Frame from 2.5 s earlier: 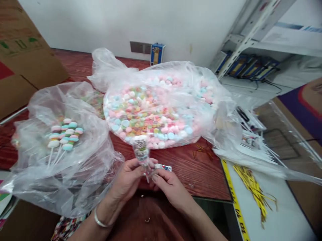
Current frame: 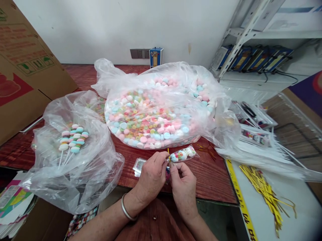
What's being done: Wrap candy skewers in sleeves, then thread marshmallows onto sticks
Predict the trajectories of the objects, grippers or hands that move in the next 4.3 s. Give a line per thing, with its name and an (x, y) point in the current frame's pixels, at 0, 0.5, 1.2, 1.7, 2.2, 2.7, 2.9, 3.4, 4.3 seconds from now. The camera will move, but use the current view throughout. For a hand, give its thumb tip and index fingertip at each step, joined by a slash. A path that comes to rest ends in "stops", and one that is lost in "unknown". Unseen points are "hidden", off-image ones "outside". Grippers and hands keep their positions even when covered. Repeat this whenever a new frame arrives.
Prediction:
wrapped candy skewer: (181, 155) (176, 149) (172, 187) (166, 194) (120, 166) hidden hidden hidden hidden
gold twist tie: (169, 155) (170, 161) (179, 169) (177, 177) (121, 185) hidden hidden hidden hidden
printed clear candy sleeve: (143, 167) (143, 167) (143, 167) (143, 167) (143, 167) (149, 169) (150, 168) (156, 157) (145, 162)
left hand: (164, 161)/(170, 158) (174, 159)/(172, 162) (167, 177)/(182, 186) (172, 177)/(187, 189) (120, 177)/(127, 161) unknown
right hand: (172, 163)/(169, 172) (173, 161)/(175, 159) (184, 175)/(183, 182) (181, 181)/(182, 189) (152, 185)/(148, 183) (165, 167)/(164, 168) (169, 165)/(166, 164) (170, 160)/(170, 156) (162, 171)/(165, 161)

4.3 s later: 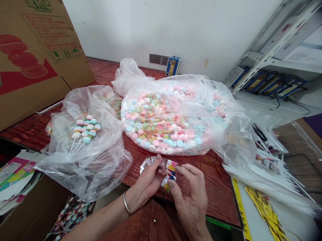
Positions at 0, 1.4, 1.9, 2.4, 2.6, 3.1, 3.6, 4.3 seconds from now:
printed clear candy sleeve: (161, 166) (157, 162) (156, 160) (155, 159) (158, 161) (168, 163) (174, 164) (181, 165)
pink, blue and white candy skewer: (78, 129) (78, 129) (78, 130) (145, 115) (202, 172) (197, 186) (196, 193) (192, 185)
left hand: (161, 154)/(159, 163) (163, 157)/(162, 155) unknown
right hand: (174, 178)/(179, 169) (177, 164)/(178, 152) (72, 145)/(79, 143) (154, 144)/(150, 140) (220, 199)/(212, 188) (222, 220)/(212, 204) (216, 225)/(206, 219) (203, 213)/(202, 214)

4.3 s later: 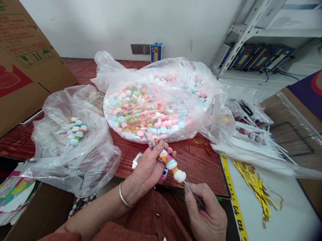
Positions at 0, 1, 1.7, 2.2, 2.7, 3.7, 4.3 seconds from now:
printed clear candy sleeve: (158, 149) (166, 154) (164, 152) (166, 156) (170, 145) (168, 148) (169, 154)
pink, blue and white candy skewer: (172, 165) (167, 154) (164, 151) (166, 154) (171, 144) (170, 147) (169, 153)
left hand: (164, 140)/(163, 144) (170, 145)/(172, 151) (168, 145)/(175, 149) (163, 137)/(168, 142) (181, 156)/(184, 157) (175, 161)/(175, 162) (152, 156)/(161, 159)
right hand: (187, 190)/(185, 190) (177, 177)/(175, 171) (175, 172)/(173, 181) (183, 180)/(178, 192) (182, 171)/(175, 170) (176, 163)/(173, 169) (190, 153)/(187, 157)

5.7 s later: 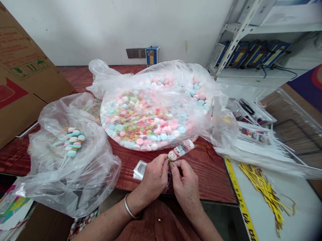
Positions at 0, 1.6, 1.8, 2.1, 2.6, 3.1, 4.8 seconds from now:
printed clear candy sleeve: (142, 170) (151, 175) (152, 170) (152, 168) (158, 161) (159, 164) hidden
right hand: (173, 165)/(171, 170) (165, 176)/(166, 170) (165, 172)/(165, 174) (170, 166)/(167, 168) (174, 162)/(173, 164) (178, 162)/(178, 178) (62, 157)/(57, 165)

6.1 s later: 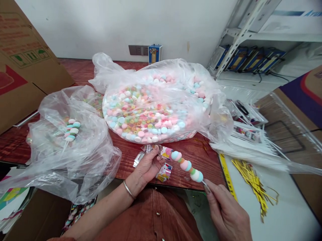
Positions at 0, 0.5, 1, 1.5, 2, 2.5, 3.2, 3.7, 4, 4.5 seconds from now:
printed clear candy sleeve: (158, 151) (158, 152) (155, 151) (153, 152) (153, 148) (151, 145) (155, 142) (157, 131) (154, 132) (158, 131)
blue and pink candy skewer: (186, 165) (186, 170) (178, 169) (175, 170) (168, 168) (163, 162) (166, 160) (173, 153) (168, 150) (171, 148)
left hand: (160, 146)/(157, 148) (165, 149)/(160, 149) (161, 145)/(161, 146) (162, 145)/(161, 146) (161, 145)/(160, 147) (156, 141)/(160, 145) (158, 141)/(166, 148) (170, 144)/(169, 134) (158, 125)/(160, 131) (159, 127)/(165, 134)
right hand: (206, 192)/(200, 179) (208, 195)/(204, 181) (194, 195)/(188, 196) (193, 193)/(191, 196) (183, 187)/(183, 196) (175, 179)/(173, 196) (177, 174)/(175, 191) (184, 169)/(184, 187) (178, 170)/(175, 175) (180, 169)/(176, 167)

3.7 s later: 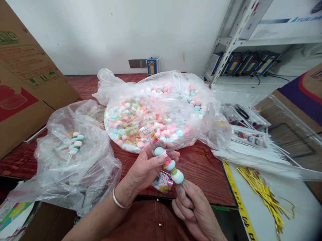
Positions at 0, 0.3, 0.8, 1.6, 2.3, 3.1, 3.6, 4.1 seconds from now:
printed clear candy sleeve: (153, 143) (152, 143) (156, 142) (156, 143) (160, 139) (157, 145) (156, 144) (154, 142)
blue and pink candy skewer: (170, 165) (165, 162) (168, 160) (168, 160) (168, 158) (166, 158) (167, 157) (164, 154)
left hand: (167, 155)/(166, 144) (156, 136)/(158, 142) (157, 138)/(163, 144) (160, 139)/(167, 146) (160, 137)/(172, 143) (162, 135)/(165, 129) (159, 135)/(167, 136) (159, 136)/(165, 139)
right hand: (184, 181)/(184, 200) (178, 182)/(175, 187) (180, 180)/(176, 178) (179, 180)/(175, 178) (176, 174)/(177, 188) (178, 168)/(173, 176) (180, 168)/(178, 184) (174, 171)/(172, 176)

